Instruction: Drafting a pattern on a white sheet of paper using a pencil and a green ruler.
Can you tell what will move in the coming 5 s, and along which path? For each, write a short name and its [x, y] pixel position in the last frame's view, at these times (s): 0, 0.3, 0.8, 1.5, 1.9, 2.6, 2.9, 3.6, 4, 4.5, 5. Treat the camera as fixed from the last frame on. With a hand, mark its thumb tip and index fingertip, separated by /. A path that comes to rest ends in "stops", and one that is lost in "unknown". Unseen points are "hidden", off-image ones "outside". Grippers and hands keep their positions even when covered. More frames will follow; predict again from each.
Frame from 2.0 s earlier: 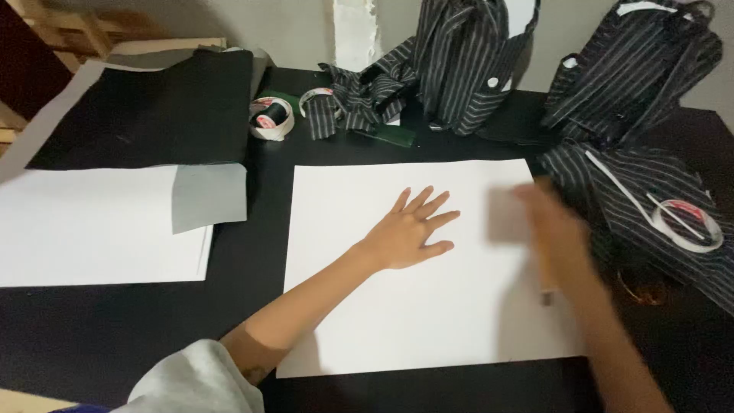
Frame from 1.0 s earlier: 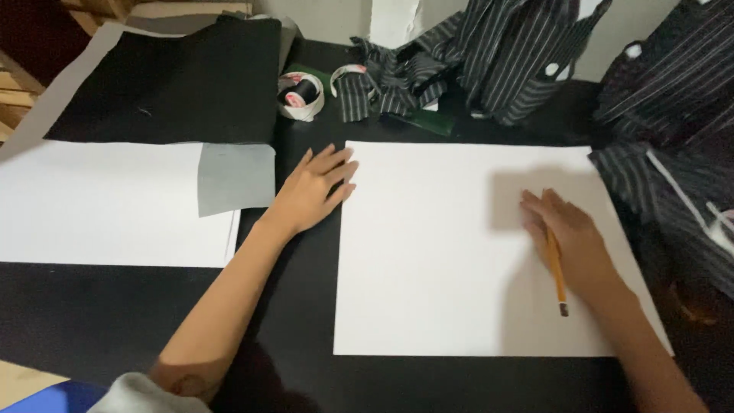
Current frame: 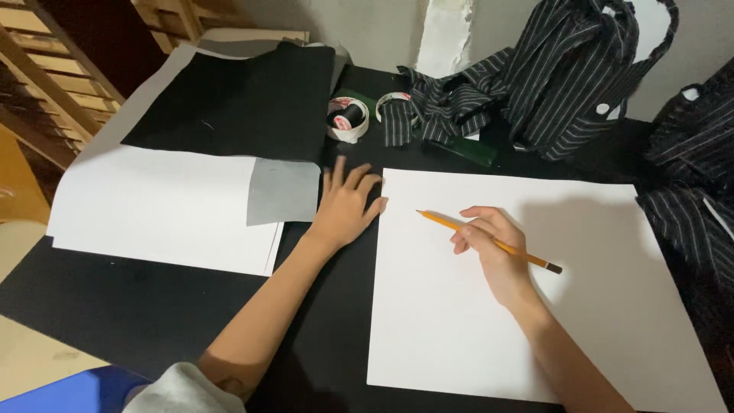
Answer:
yellow pencil: [490, 241] [492, 238] [483, 222] [471, 243] [466, 243] [536, 186] [491, 152] [497, 122] [620, 163] [529, 290] [527, 284]
green transparent ruler: [420, 132] [420, 132] [420, 132] [420, 132] [420, 132] [420, 132] [429, 131] [435, 131] [474, 170] [428, 261] [395, 274]
stack of white paper with black and gray fabric sheets: [209, 150] [188, 143] stops
left hand: [383, 200]/[377, 181] [321, 156]/[305, 121] [386, 210]/[406, 188] [388, 213]/[400, 191] [388, 214]/[400, 190] [390, 214]/[407, 191] [395, 216]/[405, 195] [393, 217]/[402, 195] [396, 219]/[404, 191] [429, 269]/[430, 209] [395, 298]/[403, 219]
right hand: [466, 229]/[464, 213] [468, 226]/[464, 213] [481, 219]/[473, 210] [459, 228]/[473, 246] [459, 226]/[471, 246] [526, 169]/[507, 162] [470, 166]/[483, 157] [480, 155]/[484, 132] [565, 193]/[587, 192] [488, 303]/[505, 280] [492, 294]/[505, 262]

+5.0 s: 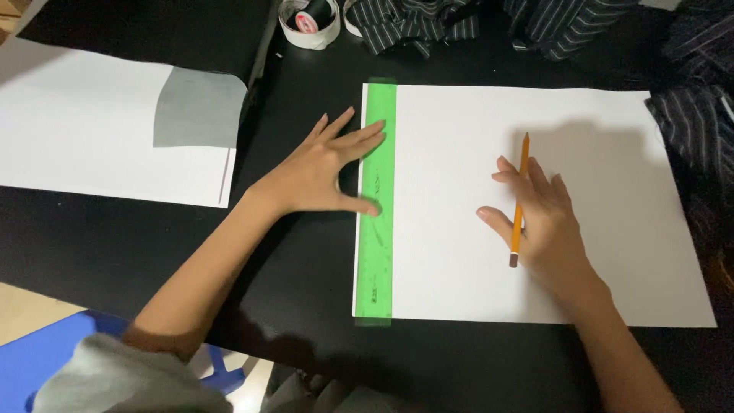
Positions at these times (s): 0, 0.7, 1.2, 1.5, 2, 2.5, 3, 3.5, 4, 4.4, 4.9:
yellow pencil: [520, 200] [523, 200] [523, 200] [524, 200] [524, 201] [525, 199] [523, 200] [523, 199] [520, 200] [480, 226] [487, 227]
green transparent ruler: [377, 197] [376, 202] [366, 200] [368, 200] [348, 199] [343, 197] [343, 200] [335, 192] stops
left hand: [376, 221]/[383, 134] [372, 226]/[378, 138] [355, 228]/[364, 139] [370, 238]/[375, 140] [347, 240]/[350, 136] [341, 237]/[349, 136] [343, 238]/[349, 136] [335, 229]/[338, 130] [342, 224]/[364, 154] [343, 220]/[370, 151] [344, 227]/[364, 149]
right hand: [481, 212]/[497, 177] [488, 214]/[496, 188] [488, 217]/[501, 164] [488, 216]/[498, 179] [489, 216]/[501, 170] [490, 214]/[496, 182] [489, 214]/[496, 178] [488, 213]/[497, 171] [487, 216]/[493, 172] [451, 242]/[453, 215] [456, 243]/[456, 215]

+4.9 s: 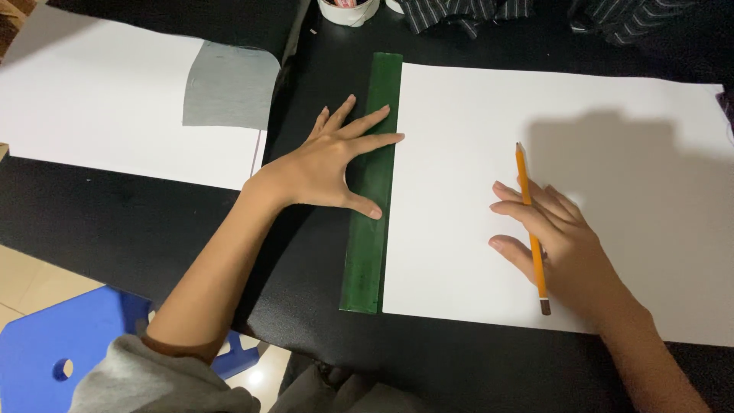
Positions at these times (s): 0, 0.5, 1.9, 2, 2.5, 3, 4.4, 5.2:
yellow pencil: [532, 228] [601, 218] [488, 149] stops
left hand: [376, 220]/[402, 137] [395, 212]/[408, 138] [398, 222]/[397, 149] stops
right hand: [496, 244]/[499, 213] [567, 216]/[589, 169] [418, 142]/[438, 158] [418, 143]/[439, 160] [420, 143]/[441, 161] [416, 147]/[438, 166] [419, 152]/[441, 169] [422, 154]/[442, 167]

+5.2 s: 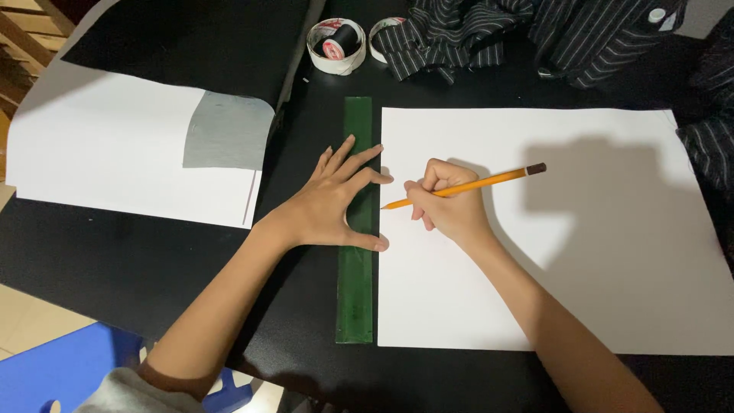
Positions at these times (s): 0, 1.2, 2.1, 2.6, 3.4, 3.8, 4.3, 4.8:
yellow pencil: [464, 188] [603, 256] [600, 252] [616, 255] [585, 259] [553, 259] [532, 260] [522, 263]
green transparent ruler: [357, 216] [354, 225] [489, 275] [506, 269] [511, 258] [502, 256] [492, 256] [487, 256]
left hand: [385, 256]/[384, 186] outside/[351, 329] outside/[506, 396] [516, 311]/[518, 189] outside outside outside outside
right hand: [407, 191]/[427, 202] [548, 215]/[540, 216] [546, 209]/[540, 211] [595, 196]/[549, 194] [569, 215]/[539, 204] [496, 240]/[514, 219] [490, 251]/[496, 214] [484, 248]/[486, 211]

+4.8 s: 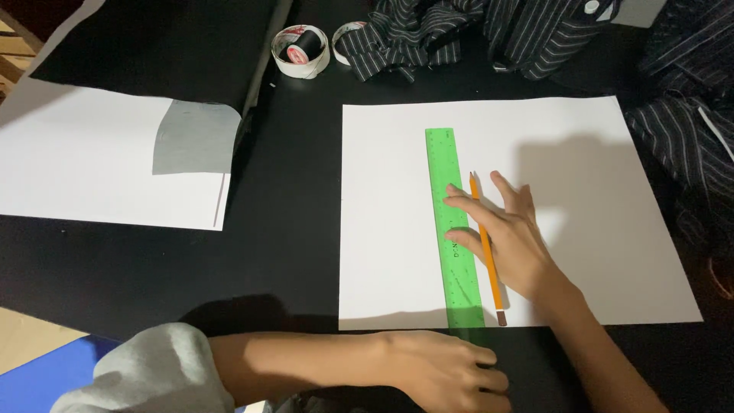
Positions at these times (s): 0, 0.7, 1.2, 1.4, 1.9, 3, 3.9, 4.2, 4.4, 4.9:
yellow pencil: [487, 248] [521, 249] stops
left hand: [489, 406]/[493, 405] [358, 156]/[374, 150] stops
right hand: [452, 236]/[451, 201] [471, 258]/[474, 208] stops

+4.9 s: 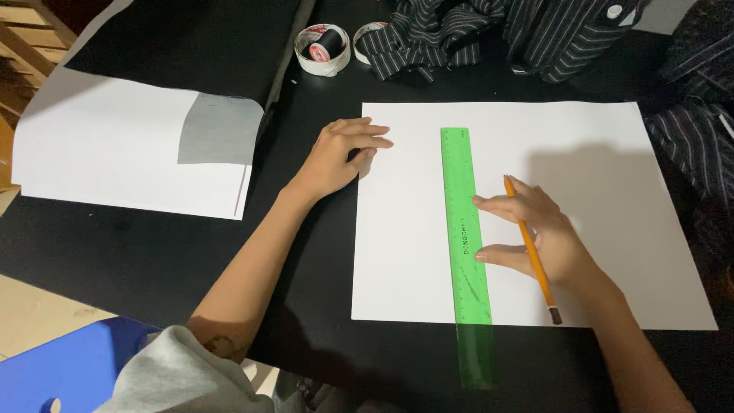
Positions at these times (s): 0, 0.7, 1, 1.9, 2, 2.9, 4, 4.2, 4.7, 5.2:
left hand: [370, 151]/[389, 147] [371, 151]/[388, 146] [371, 150]/[389, 146] [356, 135]/[378, 122] [356, 134]/[378, 121] [356, 143]/[362, 111] [355, 144]/[366, 129] [356, 143]/[366, 135] stops
right hand: [481, 258]/[484, 210] [474, 281]/[475, 212] stops

